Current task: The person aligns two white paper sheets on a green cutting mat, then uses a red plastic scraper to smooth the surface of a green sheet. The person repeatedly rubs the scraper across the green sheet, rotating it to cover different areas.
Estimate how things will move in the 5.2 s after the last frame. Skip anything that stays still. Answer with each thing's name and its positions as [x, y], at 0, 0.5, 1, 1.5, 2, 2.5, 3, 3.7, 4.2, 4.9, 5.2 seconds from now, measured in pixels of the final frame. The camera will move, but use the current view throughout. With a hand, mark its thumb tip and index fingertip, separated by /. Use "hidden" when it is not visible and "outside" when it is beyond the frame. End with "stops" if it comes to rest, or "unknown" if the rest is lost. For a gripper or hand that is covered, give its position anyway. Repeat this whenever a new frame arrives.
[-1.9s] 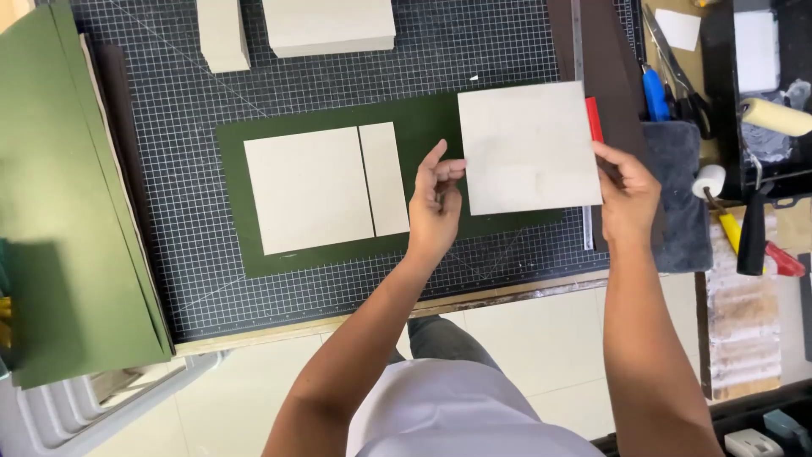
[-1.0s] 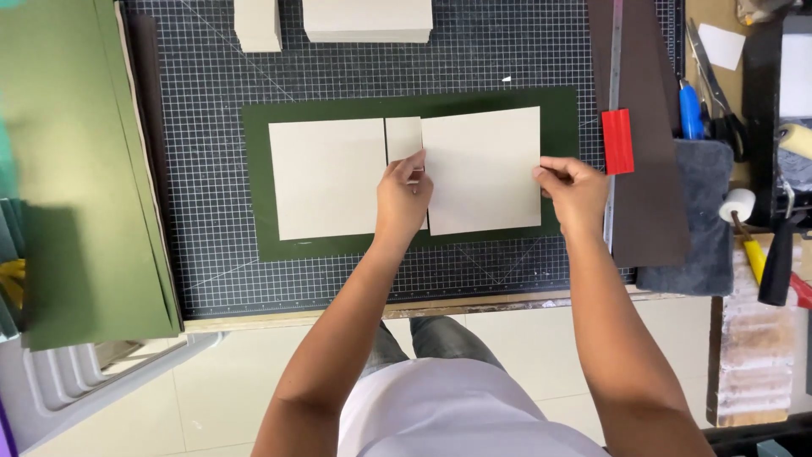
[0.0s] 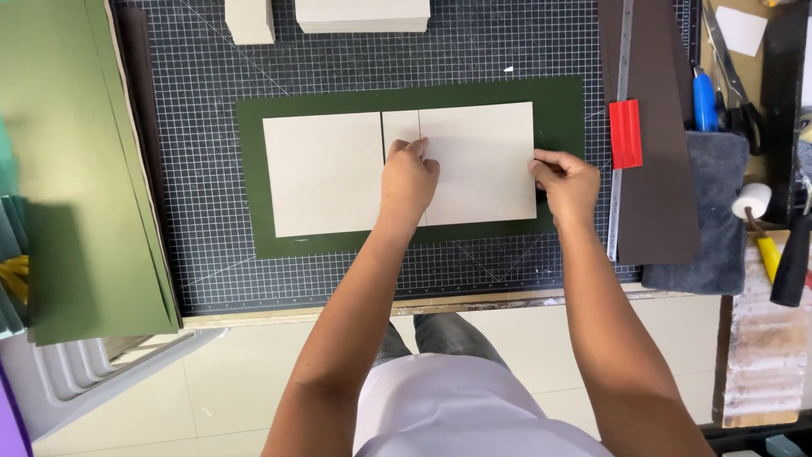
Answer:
left hand: [426, 168]/[424, 147] [422, 170]/[422, 148] [419, 170]/[421, 147] [417, 170]/[422, 147] [416, 170]/[421, 147] [415, 170]/[421, 147] [414, 170]/[421, 148] [414, 172]/[420, 150] [418, 171]/[419, 143] [424, 192]/[423, 146] [425, 192]/[421, 144]

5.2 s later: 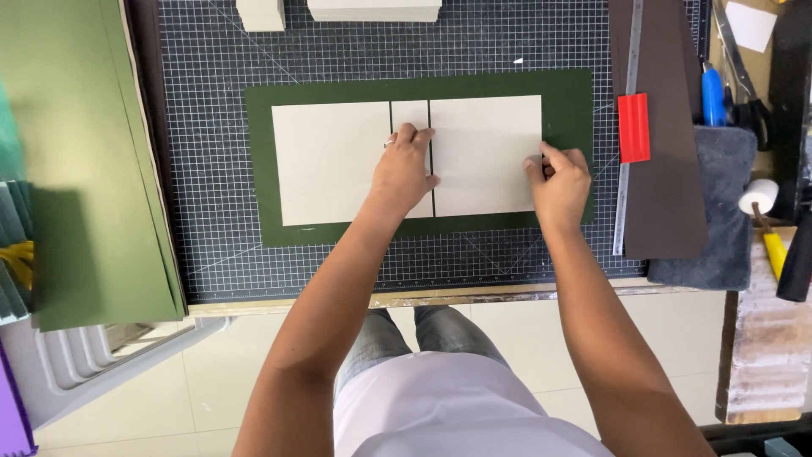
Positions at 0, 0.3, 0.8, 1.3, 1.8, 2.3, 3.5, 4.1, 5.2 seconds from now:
left hand: [432, 183]/[429, 135] [433, 186]/[436, 123] [435, 186]/[438, 122] [434, 206]/[436, 140] [438, 206]/[439, 137] [438, 208]/[440, 138] [438, 207]/[440, 138] [437, 207]/[440, 138] [440, 187]/[442, 125]
right hand: [530, 164]/[543, 146] [518, 154]/[519, 133] [490, 141]/[491, 114] [494, 142]/[509, 112] [511, 178]/[546, 152] [511, 180]/[544, 153] [510, 157]/[541, 129] [510, 159]/[542, 129] [483, 154]/[502, 112]

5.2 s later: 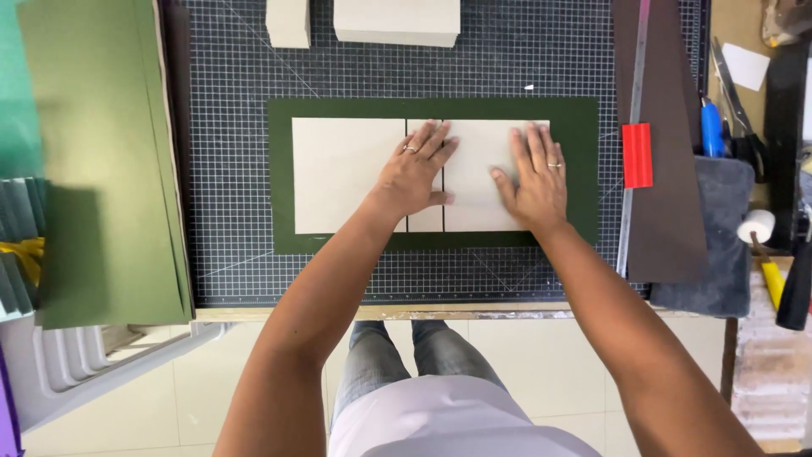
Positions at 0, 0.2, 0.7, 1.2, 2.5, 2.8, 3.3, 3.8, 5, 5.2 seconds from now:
square white board: [496, 175] [496, 175] [496, 175] [496, 175] [496, 175] [496, 175] [496, 175] [508, 164] hidden hidden
dark green cover sheet: [434, 174] [434, 174] [434, 174] [434, 174] [434, 179] [435, 180] [435, 178] [445, 168] [417, 179] [417, 179]
red plastic scraper: [637, 155] [637, 155] [637, 155] [637, 155] [637, 155] [637, 155] [637, 155] hidden [633, 151] [642, 139]
left hand: [451, 202]/[455, 143] [441, 188]/[442, 137] [414, 233]/[422, 182] [408, 237]/[410, 190] [317, 154]/[315, 94] [281, 150]/[278, 94] [278, 151]/[283, 97] [267, 111]/[277, 93] [316, 382]/[317, 395] [330, 405]/[328, 413]
right hand: [494, 172]/[514, 133] [490, 176]/[515, 135] [450, 183]/[457, 149] [423, 159]/[426, 126] [534, 144]/[540, 88] [563, 148]/[570, 96] [564, 145]/[570, 98] [596, 103]/[599, 82] [628, 156]/[648, 154] [640, 149]/[660, 146]

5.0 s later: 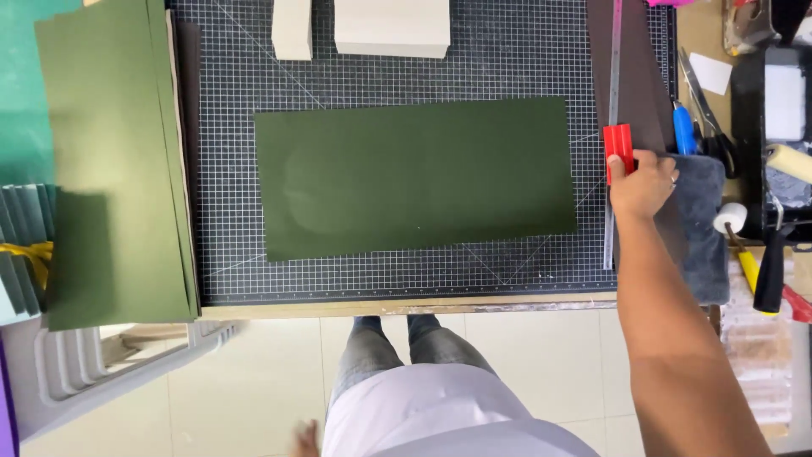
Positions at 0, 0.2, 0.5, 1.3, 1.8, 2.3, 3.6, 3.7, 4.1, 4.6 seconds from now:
red plastic scraper: [619, 151] [627, 140] [553, 153] [708, 205] [749, 252] [555, 189] [526, 171] [456, 181] [322, 133] [281, 176]
gray cloth: [700, 228] [700, 228] [700, 228] [712, 230] outside [491, 187] [189, 157] [188, 171] stops
stack of large green sheets: [114, 165] [114, 165] [114, 165] [114, 165] [114, 165] [114, 165] [86, 178] [90, 184] stops
left hand: [322, 379]/[322, 392] [336, 403]/[333, 412] [383, 221]/[390, 190] [424, 256]/[426, 230] [616, 293]/[611, 202] [493, 208]/[496, 180] [190, 173]/[170, 136] [215, 169]/[193, 157] [321, 289]/[314, 262] [308, 285]/[300, 259]
right hand: [615, 156]/[633, 154] [626, 149]/[643, 146] [552, 159]/[562, 154] [727, 191]/[737, 204] [783, 215]/outside [559, 169]/[554, 162] [527, 160]/[528, 153] [459, 184]/[467, 164] [335, 142]/[332, 114] [299, 186]/[296, 161]

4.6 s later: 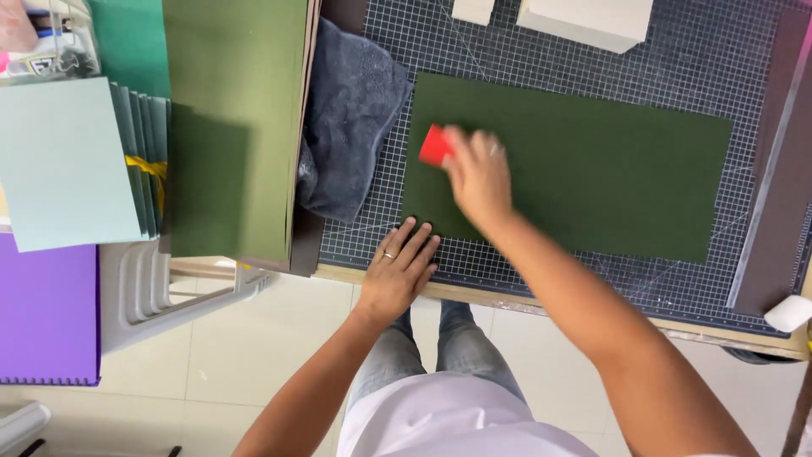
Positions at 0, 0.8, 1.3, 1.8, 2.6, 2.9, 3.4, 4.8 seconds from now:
red plastic scraper: [439, 147] [477, 185] [639, 158] [724, 164] [602, 167] [695, 221] [713, 252] [678, 146]
left hand: [437, 264]/[439, 237] [435, 266]/[440, 240] [468, 211]/[477, 188] [476, 187]/[463, 144] [515, 193]/[511, 153] [515, 195]/[512, 155] [675, 175]/[675, 129] [646, 302]/[660, 263]
right hand: [443, 160]/[448, 133] [477, 199]/[492, 182] [623, 189]/[657, 177] [710, 168]/[753, 156] [593, 182]/[627, 165] [684, 227]/[716, 217] [710, 248]/[725, 240] [681, 154]/[685, 127]

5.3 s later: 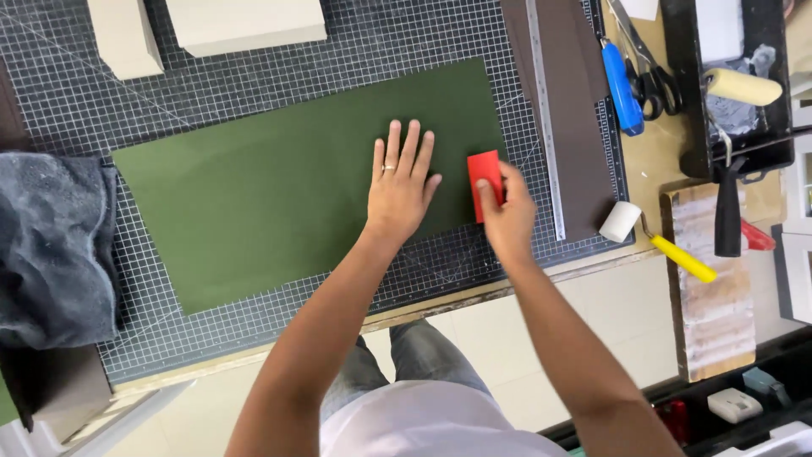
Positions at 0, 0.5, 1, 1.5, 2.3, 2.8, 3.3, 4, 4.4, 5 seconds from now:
dark green cover sheet: [321, 184] [321, 184] [321, 184] [321, 184] [321, 184] [321, 184] [321, 184] [329, 185] [361, 192] [354, 200]
red plastic scraper: [486, 183] [461, 168] [478, 191] [463, 127] [465, 148] [447, 81] [480, 200] [534, 138] [507, 181] [433, 281]
left hand: [438, 176]/[430, 134] [443, 175]/[429, 130] [444, 174]/[430, 130] [443, 174]/[432, 131] [442, 173]/[428, 130] [444, 173]/[429, 128] [444, 172]/[430, 128] [461, 168]/[430, 116] [463, 256]/[454, 216] [317, 185]/[343, 207]
right hand: [479, 180]/[493, 164] [453, 170]/[466, 157] [470, 194]/[484, 185] [457, 135]/[471, 124] [456, 156]/[474, 162] [445, 92]/[458, 100] [471, 201]/[489, 207] [530, 135]/[547, 114] [511, 174]/[491, 156] [434, 284]/[420, 254]

